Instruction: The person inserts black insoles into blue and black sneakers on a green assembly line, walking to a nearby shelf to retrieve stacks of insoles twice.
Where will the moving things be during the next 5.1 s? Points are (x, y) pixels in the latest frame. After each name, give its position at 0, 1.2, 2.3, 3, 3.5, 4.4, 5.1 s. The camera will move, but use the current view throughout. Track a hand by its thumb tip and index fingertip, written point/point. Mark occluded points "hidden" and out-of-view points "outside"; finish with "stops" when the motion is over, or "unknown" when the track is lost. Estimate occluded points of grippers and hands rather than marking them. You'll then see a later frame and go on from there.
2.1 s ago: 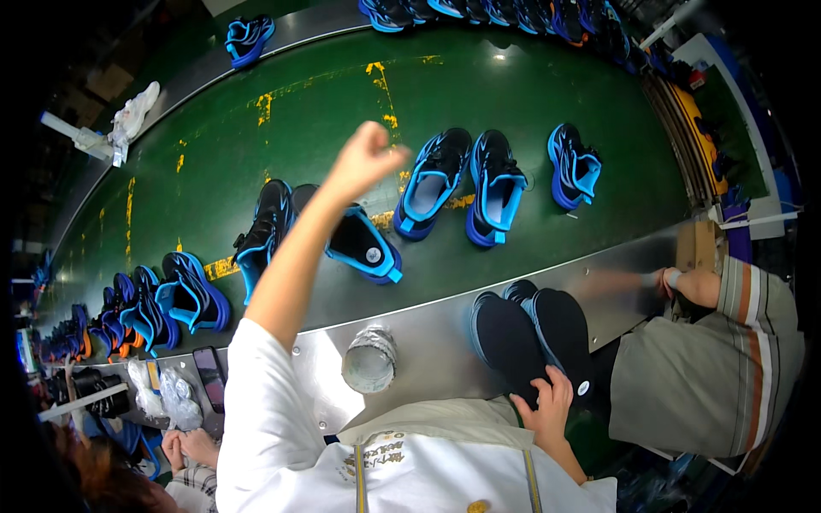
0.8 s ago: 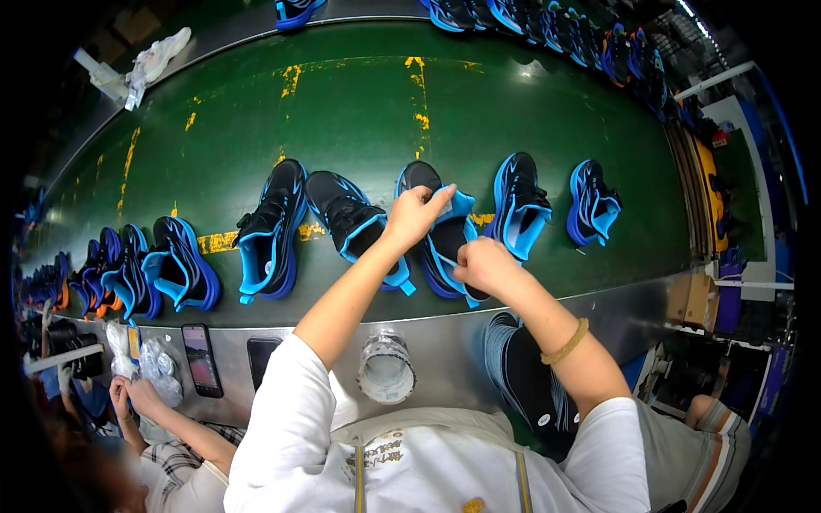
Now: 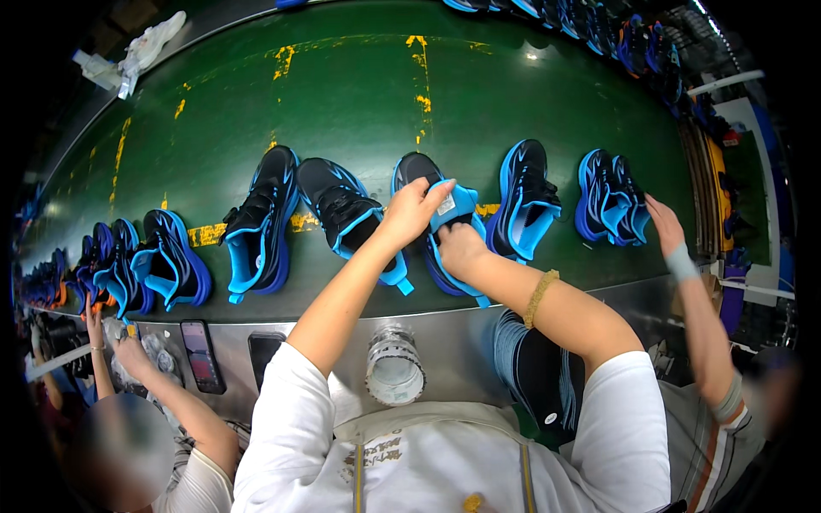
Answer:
black insole with blue underside: (536, 372) (536, 372) (599, 354) (611, 322) (620, 296) (542, 229) (531, 220)
left hand: (450, 186)/(429, 202) (435, 240)/(436, 232) (419, 209)/(405, 186) (423, 195)/(413, 194) (527, 197)/(522, 172) (546, 194)/(525, 196) (540, 193)/(524, 197)
right hand: (449, 255)/(450, 248) (470, 322)/(474, 314) (599, 398)/(622, 374) unknown

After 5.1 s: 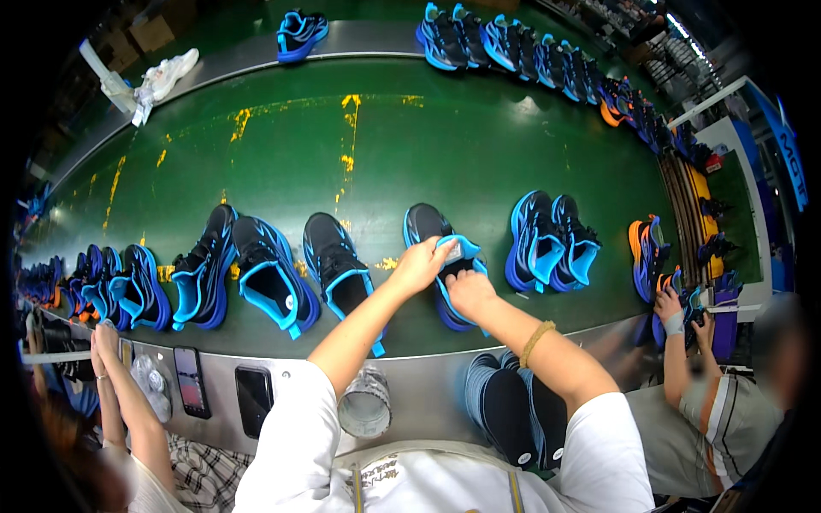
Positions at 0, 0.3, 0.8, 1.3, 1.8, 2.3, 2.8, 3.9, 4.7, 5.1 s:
stack of black insoles: hidden hidden hidden (566, 400) (566, 400) (579, 396) (593, 397) (593, 397) hidden hidden
left hand: (451, 243)/(442, 248) (451, 240)/(440, 242) (448, 265)/(448, 242) (435, 259)/(439, 252) (388, 348)/(376, 362) (428, 414)/(427, 400) (453, 393)/(461, 375) (544, 276)/(535, 258) (535, 503)/(530, 500) (529, 485)/(526, 482)
right hand: (453, 289)/(456, 286) (459, 296)/(462, 295) (460, 323)/(466, 310) (495, 390)/(500, 366) (532, 458)/(556, 437) (579, 426)/(606, 400) (581, 394)/(592, 377) (525, 424)/(542, 405) outside unknown

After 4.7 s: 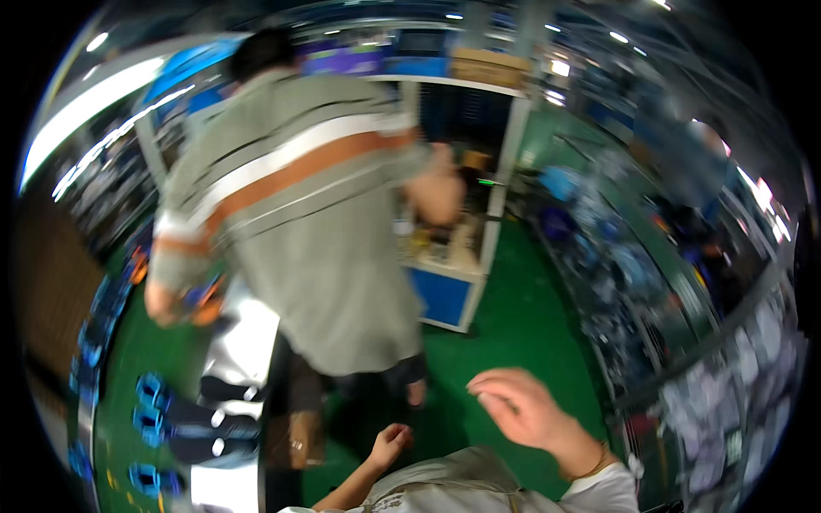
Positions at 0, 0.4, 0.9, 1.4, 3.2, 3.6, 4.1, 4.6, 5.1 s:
black insole with blue underside: hidden hidden hidden hidden (668, 214) (625, 270) (628, 378) (508, 491) outside
black insole with blue underside: hidden hidden hidden hidden (654, 109) (650, 263) (646, 374) (520, 498) outside
left hand: (410, 431)/(412, 432) (456, 397)/(452, 400) (594, 255)/(594, 256) (620, 102)/(619, 99) (645, 103)/(647, 105) (651, 282)/(651, 286) (638, 370)/(635, 384) (519, 474)/(508, 481) outside
right hand: (485, 406)/(475, 397) (687, 258)/(695, 247) (681, 202)/(682, 200) (644, 100)/(645, 98) (674, 213)/(675, 218) (631, 276)/(628, 279) (624, 387)/(616, 384) (471, 475)/(471, 475) outside

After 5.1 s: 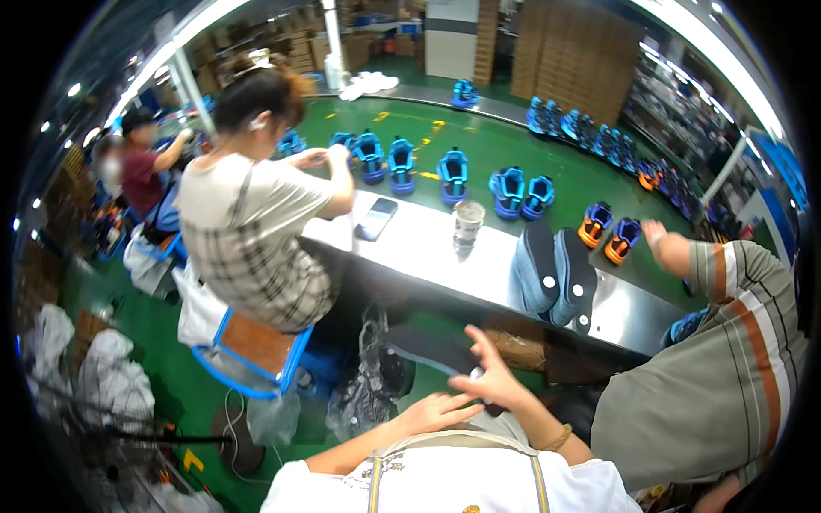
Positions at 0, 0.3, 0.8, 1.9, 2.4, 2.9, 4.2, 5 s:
black insole with blue underside: (439, 355) (576, 235) (574, 179) (517, 193) (517, 200) (515, 213) (520, 196) (520, 196)
black insole with blue underside: (436, 360) (572, 241) (577, 229) hidden hidden hidden hidden (599, 307)
left hand: (462, 424)/(480, 407) (489, 305)/(500, 295) (501, 186)/(497, 173) (516, 180)/(509, 187) (517, 180)/(513, 188) (516, 181)/(513, 187) (510, 191)/(509, 182) (518, 149)/(520, 152)
right hand: (459, 379)/(474, 330) (565, 267)/(582, 249) (583, 197)/(586, 196) (515, 202)/(519, 204) (516, 210)/(517, 213) (515, 222)/(517, 225) (522, 222)/(524, 215) (601, 310)/(615, 293)

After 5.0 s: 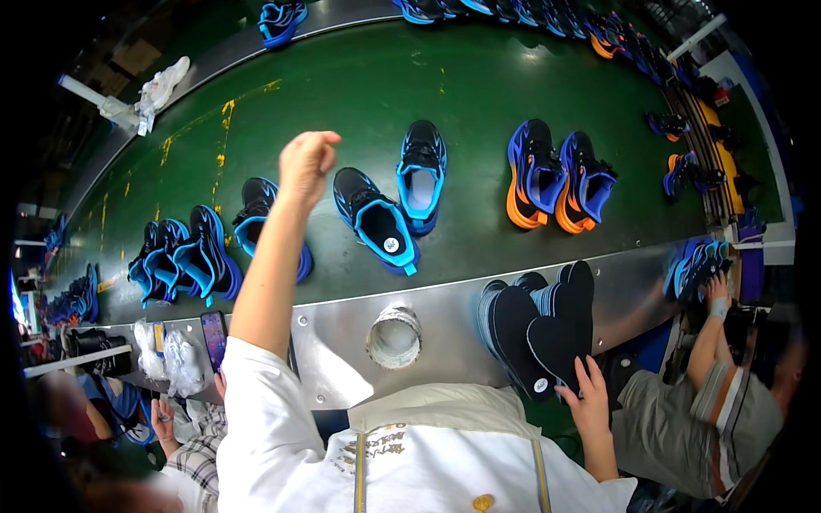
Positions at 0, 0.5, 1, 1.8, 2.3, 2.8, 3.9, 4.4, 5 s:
black and blue sneaker: (421, 176) (447, 195) (450, 202) (452, 208) (456, 211) (456, 211) (454, 205) (453, 205) (441, 208)
black insole with blue underside: (559, 349) (549, 264) (457, 205) (462, 210) hidden hidden hidden (469, 216) (461, 221)
left hand: (340, 145)/(346, 144) (447, 161)/(434, 160) (458, 176)/(443, 185) (452, 181)/(441, 192) (458, 194)/(452, 187) (458, 190)/(452, 184) (471, 202)/(466, 185) (458, 187)/(452, 172) (445, 203)/(439, 183)
right hand: (559, 391)/(580, 360) (549, 265)/(549, 265) (462, 222)/(469, 219) (472, 227)/(473, 224) (470, 231)/(471, 226) (468, 234)/(465, 225) (444, 225)/(445, 217) (481, 259)/(486, 248) (469, 250)/(472, 247)

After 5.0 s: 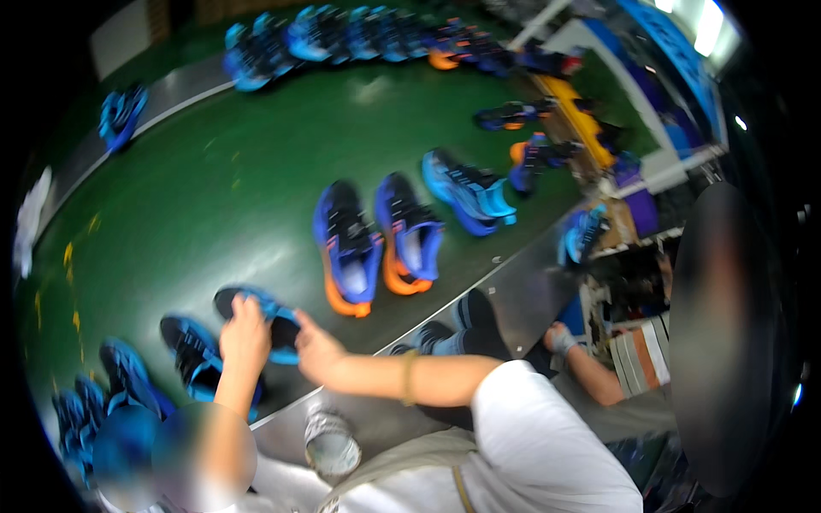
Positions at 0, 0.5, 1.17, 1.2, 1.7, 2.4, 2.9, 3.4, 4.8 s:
black, purple and orange sneaker: (348, 248) (348, 248) (348, 248) (345, 252) (345, 250) (350, 271) (350, 271) (350, 271) hidden
left hand: (266, 320)/(252, 304) (257, 328)/(249, 313) (337, 263)/(326, 238) (349, 263)/(341, 236) (351, 236)/(332, 222) (331, 289)/(324, 291) (385, 427)/(380, 420) (556, 454)/(550, 455) (575, 489)/(574, 488)
right hand: (311, 356)/(315, 349) (307, 372)/(288, 341) (457, 423)/(464, 401) (461, 423)/(469, 401) (463, 419)/(471, 393) (460, 409)/(468, 387) (467, 401)/(472, 381) (515, 480)/(519, 468) outside

